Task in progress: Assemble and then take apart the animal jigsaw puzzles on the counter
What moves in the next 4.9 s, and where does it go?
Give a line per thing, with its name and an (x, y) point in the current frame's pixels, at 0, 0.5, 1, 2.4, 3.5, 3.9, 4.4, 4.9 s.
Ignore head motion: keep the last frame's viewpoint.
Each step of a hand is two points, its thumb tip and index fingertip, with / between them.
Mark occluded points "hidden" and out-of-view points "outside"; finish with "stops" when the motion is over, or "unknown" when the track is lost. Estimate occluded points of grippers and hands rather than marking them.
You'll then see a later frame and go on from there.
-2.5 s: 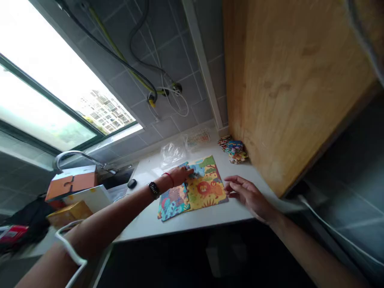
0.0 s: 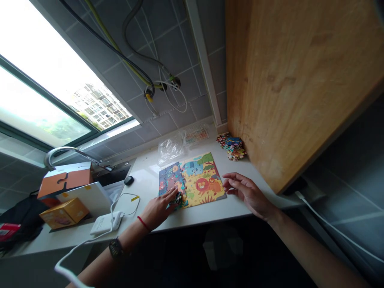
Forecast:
small stack of puzzle pieces: (178, 199) (179, 199) (180, 196) (182, 191) (180, 180) (182, 180) (182, 179) (179, 181)
left hand: (175, 204)/(181, 191) (177, 208)/(181, 190) (173, 203)/(181, 191) (176, 199)/(182, 184) (180, 183)/(182, 173) (181, 183)/(182, 174) (181, 180)/(182, 166) (175, 174)/(178, 167)

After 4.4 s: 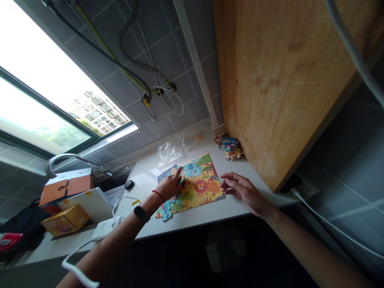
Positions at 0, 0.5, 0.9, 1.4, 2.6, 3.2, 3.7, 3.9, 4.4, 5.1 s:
small stack of puzzle pieces: (181, 182) (178, 183) (181, 182) (182, 170) (225, 171) (229, 168) (227, 168) (228, 173) (231, 174) (235, 174)
dark blue animal jigsaw section: (168, 177) (170, 189) (167, 183) stops
left hand: (180, 183)/(181, 168) (174, 176)/(177, 170) (175, 177)/(178, 172) (184, 172)/(184, 161) (239, 179)/(229, 161) (238, 171)/(227, 158) (235, 170)/(230, 160) (238, 169)/(237, 168) (239, 173)/(238, 166) (234, 182)/(238, 166)
right hand: (226, 179)/(221, 179) (226, 180)/(221, 179) (226, 179)/(221, 178) (226, 179)/(221, 179) (235, 170)/(233, 170) (239, 168)/(234, 171) (233, 171)/(228, 171) (237, 169)/(228, 168) (239, 166)/(232, 169) (243, 165)/(233, 166)

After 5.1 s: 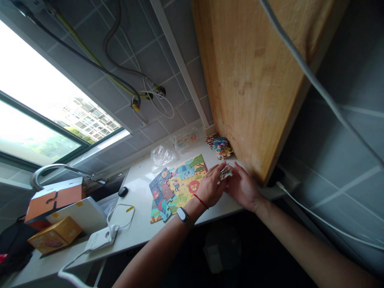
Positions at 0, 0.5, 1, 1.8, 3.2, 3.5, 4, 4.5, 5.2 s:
small stack of puzzle pieces: (225, 173) (204, 164) (174, 205) (165, 205) stops
left hand: (224, 180)/(228, 164) (204, 170)/(207, 156) (171, 212)/(175, 194) (161, 208)/(164, 194) stops
right hand: (231, 163)/(222, 165) (220, 172)/(211, 171) (222, 170)/(215, 172) (220, 172)/(219, 170) (219, 171)/(220, 170) (219, 171)/(219, 170) (219, 171)/(219, 170) (221, 171)/(220, 169) (212, 153)/(207, 143)

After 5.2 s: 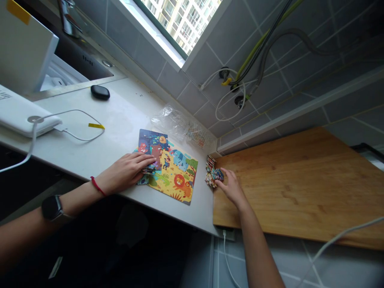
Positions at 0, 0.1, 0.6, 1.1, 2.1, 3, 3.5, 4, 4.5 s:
thick stack of puzzle pieces: (218, 174) (218, 174) (216, 172) (215, 173) (216, 173) (226, 172) (214, 181) (223, 173) (225, 172)
right hand: (216, 179)/(219, 168) (218, 181)/(220, 163) (218, 183)/(212, 170) (217, 181)/(212, 171) (215, 181)/(211, 171) (218, 180)/(216, 169) (214, 189)/(211, 178) (215, 180)/(216, 171) (217, 180)/(218, 170)

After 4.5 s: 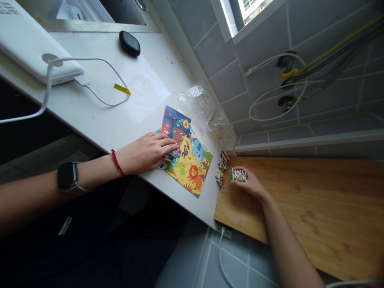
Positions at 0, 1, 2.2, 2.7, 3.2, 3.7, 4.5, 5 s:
thick stack of puzzle pieces: (239, 174) (240, 175) (242, 174) (238, 175) (221, 164) (209, 181) (201, 185) (200, 187)
left hand: (164, 155)/(178, 149) (164, 155)/(179, 150) (165, 156)/(178, 150) (164, 156)/(179, 150) (165, 160)/(181, 151) (157, 159)/(181, 148) (236, 179)/(233, 166) (240, 142)/(230, 140)
right hand: (231, 182)/(233, 171) (231, 180)/(231, 172) (233, 178)/(234, 170) (230, 181)/(230, 171) (213, 172)/(213, 162) (207, 188)/(205, 177) (206, 194)/(204, 185) (205, 197)/(203, 187)

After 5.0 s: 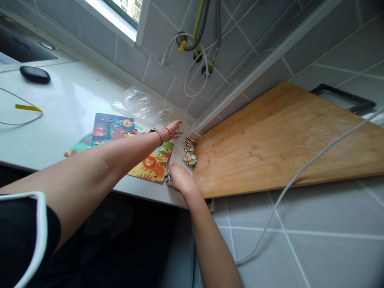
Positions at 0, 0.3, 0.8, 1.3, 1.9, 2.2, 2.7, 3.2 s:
small stack of puzzle pieces: (103, 153) (103, 153) (103, 153) (103, 153) (103, 153) (103, 153) (100, 149) (127, 146)
thick stack of puzzle pieces: (169, 175) (169, 175) (173, 163) (163, 147) (114, 117) (116, 119) (91, 119) (91, 119)
clear plastic bag: (169, 120) (167, 120) (156, 132) (152, 133) (116, 107) (106, 103) (70, 109) (70, 109)
left hand: (186, 119)/(183, 123) (174, 124)/(170, 124) (144, 145)/(149, 128) (142, 156)/(153, 147) (120, 81)/(128, 78) (92, 82)/(97, 73) (46, 163)/(56, 144) (103, 167)/(110, 146)
right hand: (170, 180)/(167, 172) (170, 180)/(167, 173) (165, 175)/(163, 163) (152, 144)/(157, 137) (122, 112)/(121, 109) (70, 171)/(86, 135) (89, 160)/(99, 145) (112, 150)/(120, 147)

